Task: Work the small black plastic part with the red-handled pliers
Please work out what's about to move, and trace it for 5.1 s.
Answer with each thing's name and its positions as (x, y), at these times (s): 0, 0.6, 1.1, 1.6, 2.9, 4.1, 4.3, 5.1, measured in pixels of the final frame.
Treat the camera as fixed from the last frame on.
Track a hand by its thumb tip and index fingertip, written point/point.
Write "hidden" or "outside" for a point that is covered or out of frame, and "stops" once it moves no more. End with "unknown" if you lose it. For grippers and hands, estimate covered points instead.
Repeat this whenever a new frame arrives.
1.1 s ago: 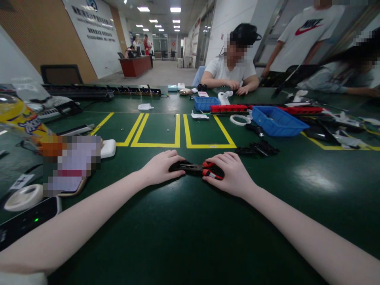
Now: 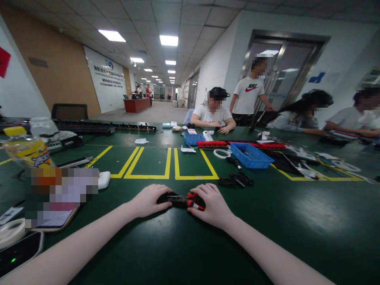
left hand: (171, 204)/(174, 194) (170, 204)/(171, 197) (166, 204)/(168, 195) (170, 206)/(169, 195) (172, 204)/(165, 197) (170, 203)/(173, 188) (170, 202)/(173, 188) (170, 201)/(171, 191)

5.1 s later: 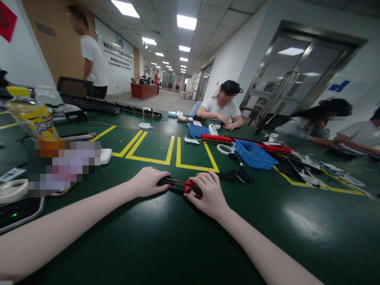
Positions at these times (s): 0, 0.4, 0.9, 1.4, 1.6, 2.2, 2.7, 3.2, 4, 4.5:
left hand: (170, 185)/(171, 176) (170, 185)/(171, 176) (169, 189)/(173, 173) (167, 196)/(172, 178) (165, 198)/(170, 179) (164, 199)/(158, 181) (164, 198)/(174, 178) (165, 196)/(174, 179) stops

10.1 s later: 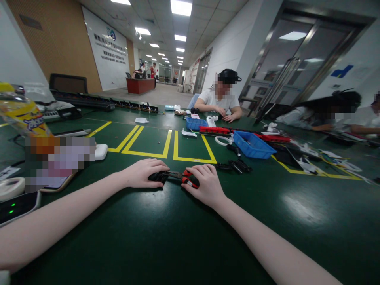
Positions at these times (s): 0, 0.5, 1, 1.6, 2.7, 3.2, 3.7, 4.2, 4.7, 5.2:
left hand: (162, 184)/(169, 171) (163, 182)/(170, 170) (163, 183)/(170, 171) (162, 186)/(169, 171) (162, 186)/(170, 172) (162, 185)/(170, 172) (162, 184)/(170, 171) (159, 179)/(171, 171) (160, 177)/(171, 166) (160, 175)/(170, 169)

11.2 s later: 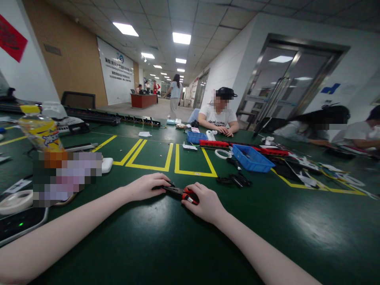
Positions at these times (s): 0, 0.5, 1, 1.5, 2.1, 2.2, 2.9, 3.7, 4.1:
right hand: (184, 201)/(186, 191) (183, 202)/(185, 191) (184, 201)/(185, 191) (184, 201)/(185, 191) (184, 201)/(185, 190) (184, 201)/(186, 190) (183, 197)/(184, 183) stops

